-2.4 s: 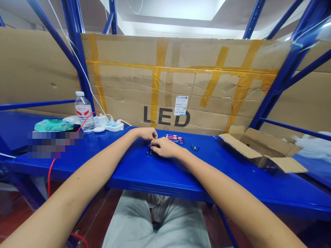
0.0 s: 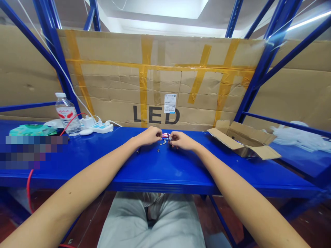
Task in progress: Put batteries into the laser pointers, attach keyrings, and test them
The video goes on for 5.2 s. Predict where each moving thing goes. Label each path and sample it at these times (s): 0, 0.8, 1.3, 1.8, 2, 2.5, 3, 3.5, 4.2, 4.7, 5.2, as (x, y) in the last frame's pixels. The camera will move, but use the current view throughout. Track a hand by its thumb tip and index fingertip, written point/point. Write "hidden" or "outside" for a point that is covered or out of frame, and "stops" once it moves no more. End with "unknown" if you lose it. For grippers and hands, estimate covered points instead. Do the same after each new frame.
green laser pointer: (171, 141) (171, 141) (171, 142) (170, 142) (170, 142) (171, 141) (171, 141) (171, 140) (170, 139) (171, 136) (173, 135)
small metal end cap: (159, 151) (159, 151) (159, 151) (159, 151) (159, 151) (159, 151) (159, 151) (159, 151) (158, 150) (166, 134) (166, 132)
left hand: (160, 139)/(161, 140) (168, 139)/(172, 140) (169, 141)/(172, 142) (160, 144)/(161, 144) (160, 144)/(161, 145) (169, 139)/(172, 139) (164, 142)/(163, 143) (164, 136)/(165, 137) (156, 150)/(159, 152) (165, 135)/(166, 135) (166, 134)/(167, 136)
right hand: (170, 143)/(171, 140) (171, 143)/(171, 140) (170, 143)/(171, 140) (170, 144)/(171, 140) (170, 144)/(170, 141) (169, 142)/(170, 140) (170, 143)/(171, 140) (169, 143)/(170, 140) (169, 143)/(168, 141) (170, 138)/(165, 138) (172, 135)/(169, 135)

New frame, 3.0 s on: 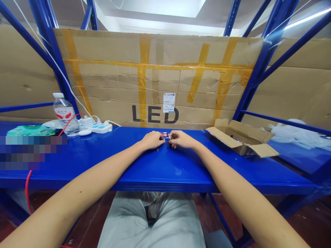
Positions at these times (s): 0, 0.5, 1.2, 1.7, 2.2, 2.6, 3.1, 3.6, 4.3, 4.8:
green laser pointer: (170, 141) (170, 139) (170, 138) (170, 135) (172, 134) (171, 135) (170, 135) (169, 135) (152, 126) (164, 133)
small metal end cap: (158, 150) (158, 150) (157, 149) (165, 133) (166, 131) (166, 133) hidden hidden hidden hidden
keyring with carabiner clip: hidden hidden hidden hidden hidden hidden hidden hidden (180, 142) (172, 133)
left hand: (164, 141)/(162, 142) (163, 135)/(165, 136) (156, 150)/(158, 151) (164, 134)/(165, 135) (165, 133)/(166, 135) (166, 134)/(166, 135) (167, 135)/(168, 136) (167, 135)/(167, 136) (155, 120)/(155, 120) (168, 134)/(169, 132)
right hand: (169, 142)/(170, 139) (168, 142)/(170, 140) (168, 142)/(168, 140) (169, 137)/(164, 138) (171, 134)/(168, 135) (168, 136)/(169, 134) (169, 135)/(169, 137) (167, 134)/(170, 138) (179, 143)/(183, 142) (172, 132)/(175, 133)

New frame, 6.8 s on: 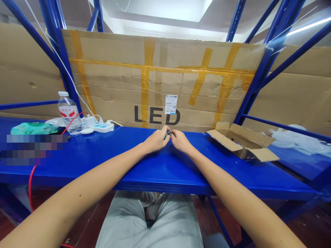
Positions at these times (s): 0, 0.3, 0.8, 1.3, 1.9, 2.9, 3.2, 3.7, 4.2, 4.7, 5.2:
green laser pointer: (166, 136) (166, 136) (167, 133) (170, 135) (170, 132) stops
left hand: (169, 137)/(171, 133) (168, 137)/(169, 134) (165, 134)/(163, 134) (165, 124)/(167, 128) (148, 113)/(162, 123) stops

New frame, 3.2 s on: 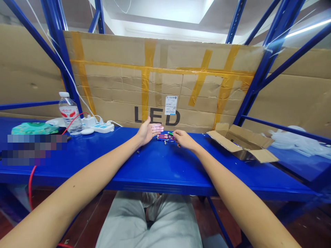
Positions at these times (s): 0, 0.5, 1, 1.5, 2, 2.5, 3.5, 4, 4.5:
green laser pointer: (171, 134) (171, 134) (171, 133) (171, 133) (172, 133) (172, 133) (165, 130) (164, 134) (164, 134)
left hand: (149, 116)/(162, 124) (149, 116)/(162, 124) (149, 116)/(162, 123) (149, 116)/(162, 123) (149, 116)/(162, 123) (149, 116)/(163, 124) (163, 131)/(163, 131) (159, 133)/(161, 133) (147, 143)/(146, 141)
right hand: (173, 135)/(172, 137) (173, 135)/(172, 138) (173, 134)/(173, 137) (173, 135)/(173, 137) (173, 134)/(173, 137) (173, 134)/(173, 136) (172, 131)/(166, 131) (170, 134)/(164, 133) (160, 134)/(157, 137)

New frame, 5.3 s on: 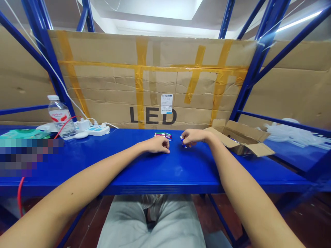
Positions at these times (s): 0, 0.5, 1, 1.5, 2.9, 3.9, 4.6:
blue laser pointer: (183, 141) (174, 138) (171, 140) (167, 142) (168, 142) (168, 141) (170, 139)
left hand: (168, 150)/(167, 149) (162, 142)/(164, 145) (158, 144)/(161, 146) (163, 137)/(165, 138) (162, 138)/(163, 139) (163, 137)/(166, 138) (166, 150)/(170, 151)
right hand: (184, 145)/(185, 145) (175, 141)/(176, 140) (173, 144)/(171, 142) (170, 145)/(164, 143) (172, 145)/(168, 143) (172, 145)/(167, 143) (173, 142)/(171, 142)

